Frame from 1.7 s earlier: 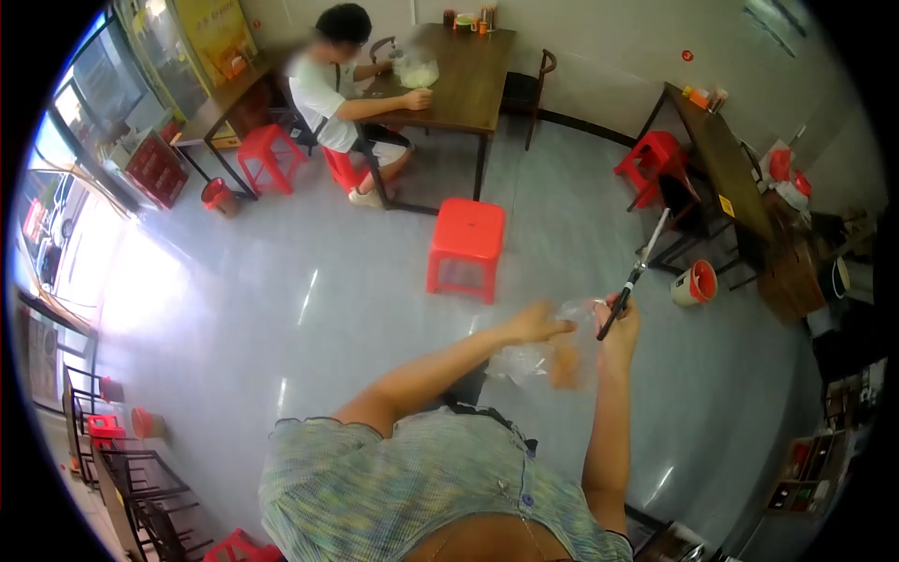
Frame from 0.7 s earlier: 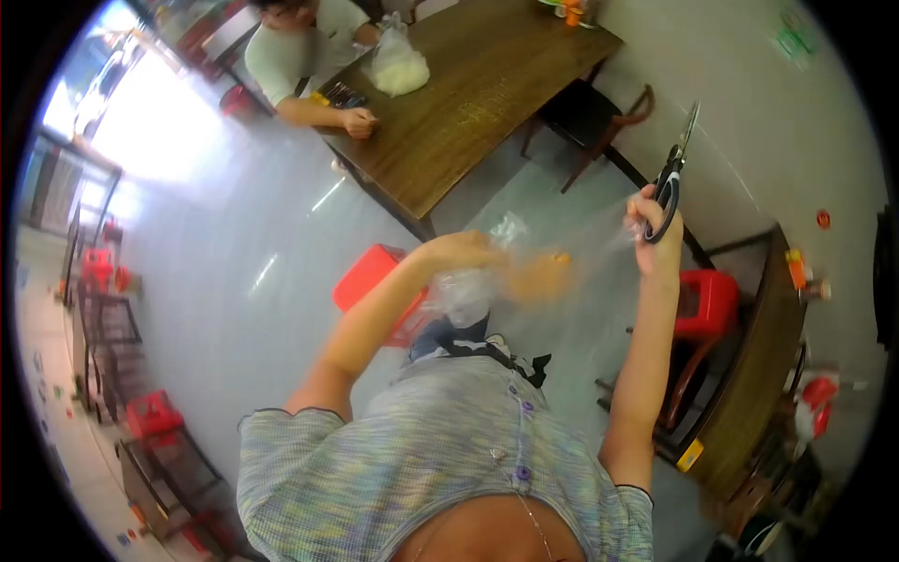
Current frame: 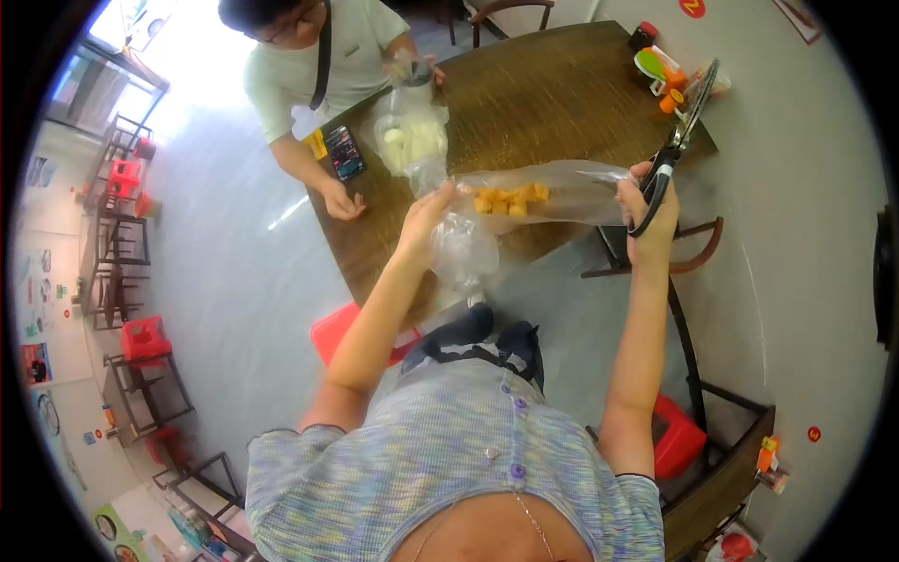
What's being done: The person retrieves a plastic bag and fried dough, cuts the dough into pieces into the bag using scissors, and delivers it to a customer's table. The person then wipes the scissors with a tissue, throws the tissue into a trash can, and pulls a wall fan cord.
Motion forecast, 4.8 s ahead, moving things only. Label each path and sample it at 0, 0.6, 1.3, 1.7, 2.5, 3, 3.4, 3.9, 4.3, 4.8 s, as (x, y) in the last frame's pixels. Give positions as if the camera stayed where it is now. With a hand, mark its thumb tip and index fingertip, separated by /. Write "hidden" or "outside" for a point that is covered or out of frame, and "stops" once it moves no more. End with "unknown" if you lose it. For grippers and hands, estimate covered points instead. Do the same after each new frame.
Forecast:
black-handled scissors: (673, 146) (578, 40) (575, 86) (594, 120) (534, 111) (588, 109) (471, 301) (352, 560) outside outside
plastic bag of fried dough pieces: (534, 197) (509, 93) (501, 112) (500, 109) (491, 125) (483, 125) (483, 125) (483, 125) hidden hidden
crumpled clear plastic bag: (462, 250) (472, 167) (474, 185) (501, 190) (514, 203) (506, 234) (434, 357) (374, 556) outside outside
left hand: (448, 184)/(466, 193) (436, 118)/(446, 120) (439, 141)/(446, 147) (466, 143)/(457, 151) (499, 162)/(476, 170) (478, 193)/(468, 196) (381, 379)/(380, 365) outside outside outside
right hand: (620, 182)/(634, 171) (554, 68)/(560, 59) (556, 97)/(559, 99) (583, 129)/(582, 135) (528, 119)/(520, 122) (575, 116)/(564, 118) (473, 333)/(471, 321) outside outside outside

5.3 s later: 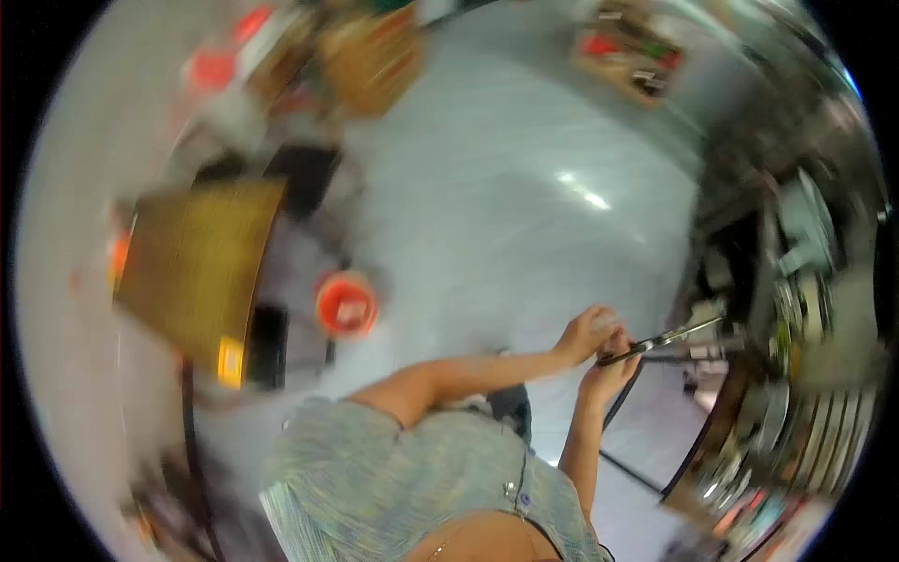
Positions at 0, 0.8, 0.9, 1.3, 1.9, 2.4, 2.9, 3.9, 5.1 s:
black-handled scissors: (646, 346) (424, 253) (418, 255) (426, 275) (419, 291) (324, 274) (163, 313) (111, 322) (229, 438)
crumpled clear plastic bag: (604, 326) (365, 307) (362, 321) (350, 307) stops
white tissue: hidden hidden hidden hidden hidden (110, 254) (110, 254) (110, 288) (252, 336)
left hand: (606, 325)/(603, 314) (353, 295)/(360, 300) (352, 310)/(357, 319) (349, 300)/(347, 311) (356, 292)/(356, 295) (268, 310)/(268, 304) (115, 313)/(116, 311) (93, 288)/(92, 282) (222, 347)/(233, 337)
right hand: (619, 342)/(619, 340) (421, 264)/(426, 274) (413, 264)/(418, 273) (420, 282)/(424, 291) (413, 297)/(414, 308) (323, 294)/(324, 299) (161, 328)/(174, 325) (104, 338)/(114, 338) (227, 471)/(224, 441)

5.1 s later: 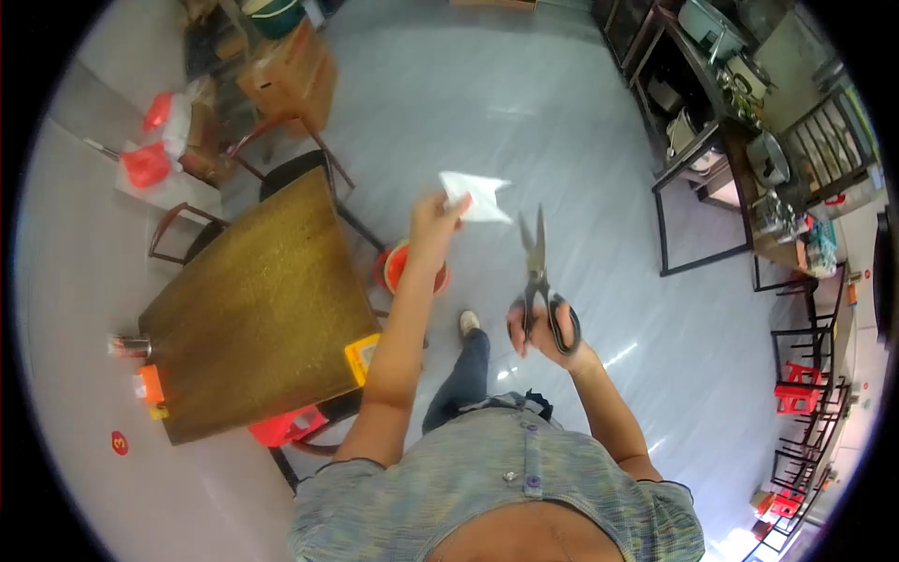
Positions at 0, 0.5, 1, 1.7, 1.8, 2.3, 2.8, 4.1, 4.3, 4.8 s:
black-handled scissors: (537, 278) (548, 176) (548, 166) (545, 164) (546, 165) (532, 163) (523, 159) (526, 175) (532, 224) (607, 276)
white tissue: (475, 197) (522, 147) (526, 137) (519, 143) (520, 143) (497, 146) (494, 147) (498, 147) (456, 147) (428, 266)
left hand: (471, 201)/(469, 196) (517, 154)/(529, 158) (528, 139)/(524, 144) (516, 155)/(520, 149) (513, 150)/(519, 146) (497, 149)/(495, 151) (497, 152)/(507, 163) (503, 159)/(504, 170) (456, 151)/(458, 161) (422, 263)/(420, 272)
right hand: (567, 305)/(513, 318) (540, 207)/(569, 191) (553, 197)/(574, 179) (592, 170)/(544, 211) (593, 171)/(543, 213) (565, 175)/(528, 205) (562, 167)/(522, 205) (572, 177)/(530, 221) (575, 212)/(540, 257) (613, 272)/(604, 293)

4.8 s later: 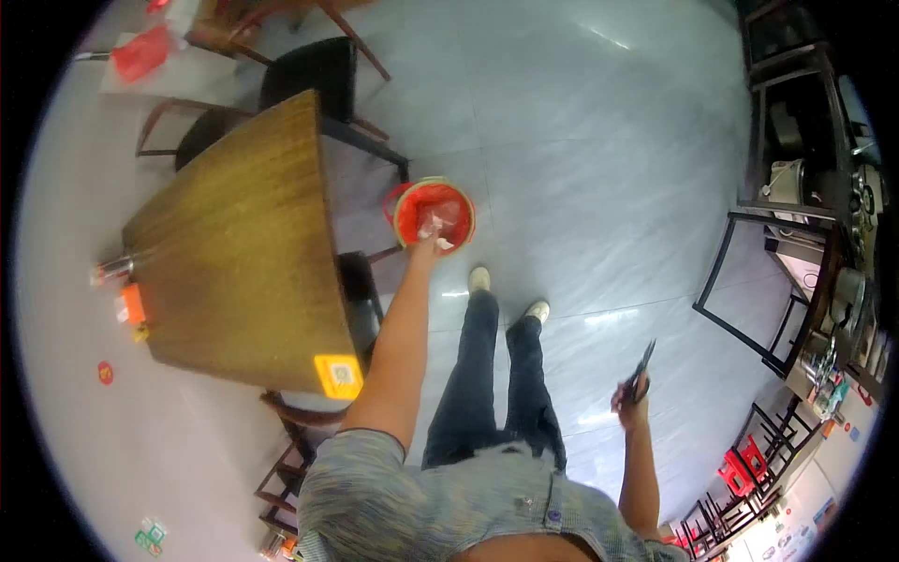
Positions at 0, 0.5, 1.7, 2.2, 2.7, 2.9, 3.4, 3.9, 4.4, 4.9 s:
black-handled scissors: (639, 371) (643, 341) hidden hidden hidden hidden hidden hidden hidden hidden
white tissue: (440, 240) (418, 207) hidden hidden hidden hidden hidden hidden hidden hidden
left hand: (435, 227)/(431, 234) (491, 272)/(488, 264) outside unknown
right hand: (647, 372)/(624, 386) (623, 359)/(621, 366) unknown

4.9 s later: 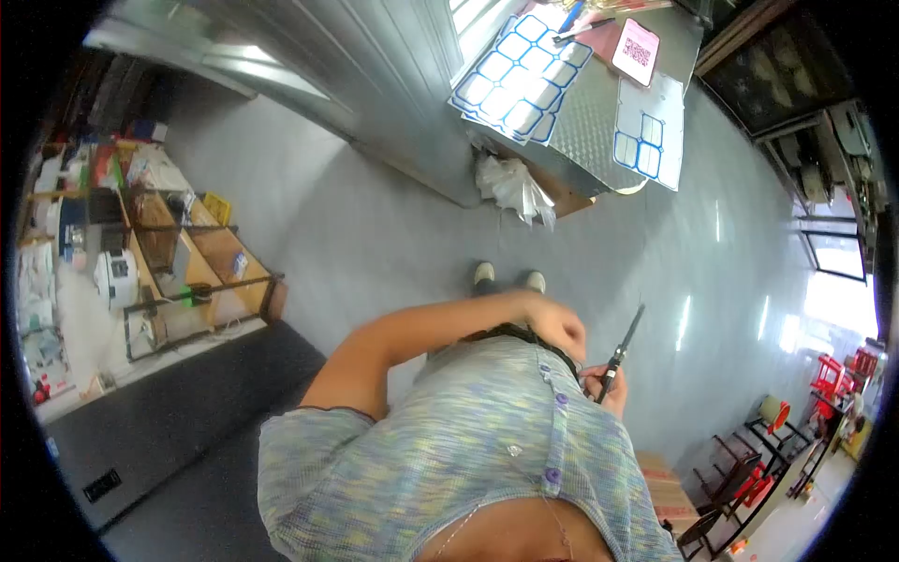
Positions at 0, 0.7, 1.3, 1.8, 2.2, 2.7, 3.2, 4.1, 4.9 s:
black-handled scissors: (618, 357) (612, 417) (705, 430) (797, 406) (851, 359) (868, 311) (873, 223) (873, 239) (873, 232)
flat clear plastic bag: hidden hidden (685, 423) (782, 398) (838, 326) (866, 276) (869, 192) (867, 211) (864, 212)
left hand: (575, 349)/(574, 345) (511, 151)/(509, 151) (694, 406)/(692, 399) (782, 406)/(789, 391) (842, 300)/(836, 302) (864, 265)/(861, 268) (868, 193)/(869, 190) (864, 191)/(863, 192) (863, 200)/(861, 195)
right hand: (586, 380)/(591, 375) (582, 423)/(586, 424) (688, 436)/(697, 428) (788, 407)/(792, 406) (843, 350)/(844, 354) (861, 299)/(862, 303) (869, 214)/(868, 218) (869, 230)/(869, 234) (872, 226)/(871, 226)

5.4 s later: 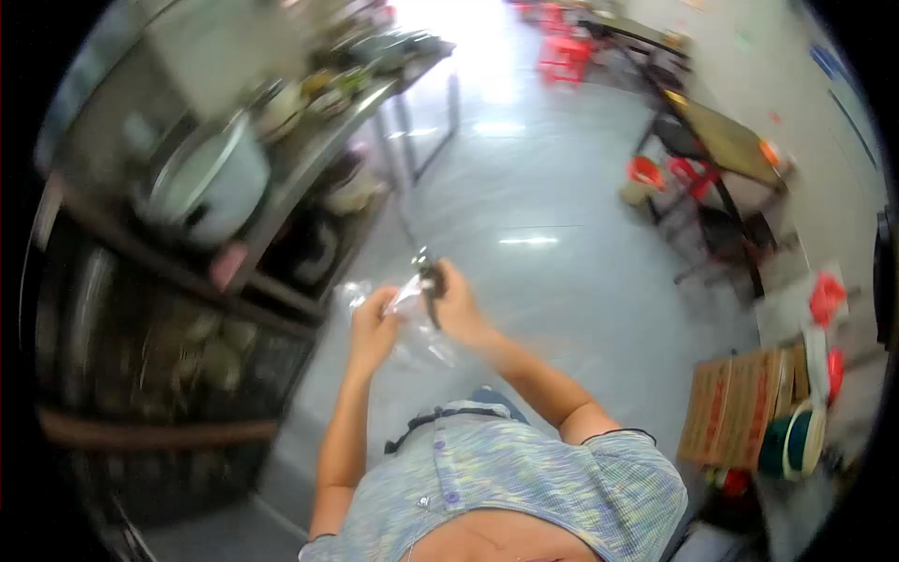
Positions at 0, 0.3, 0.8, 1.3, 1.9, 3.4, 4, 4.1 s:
black-handled scissors: (426, 271) (558, 198) (590, 84) (593, 40) (620, 22) (703, 46) (714, 47) (713, 47)
flat clear plastic bag: (409, 312) (535, 230) (568, 78) (603, 53) (628, 33) (711, 57) (723, 60) (721, 59)
left hand: (392, 315)/(401, 296) (520, 222)/(524, 222) (580, 87)/(585, 90) (593, 42)/(597, 48) (622, 22)/(623, 26) (705, 46)/(706, 48) (715, 48)/(716, 50) (715, 49)/(715, 50)
right hand: (419, 289)/(424, 280) (550, 210)/(552, 203) (585, 90)/(592, 91) (596, 44)/(603, 40) (680, 64)/(681, 67) (772, 36)/(775, 39) stops

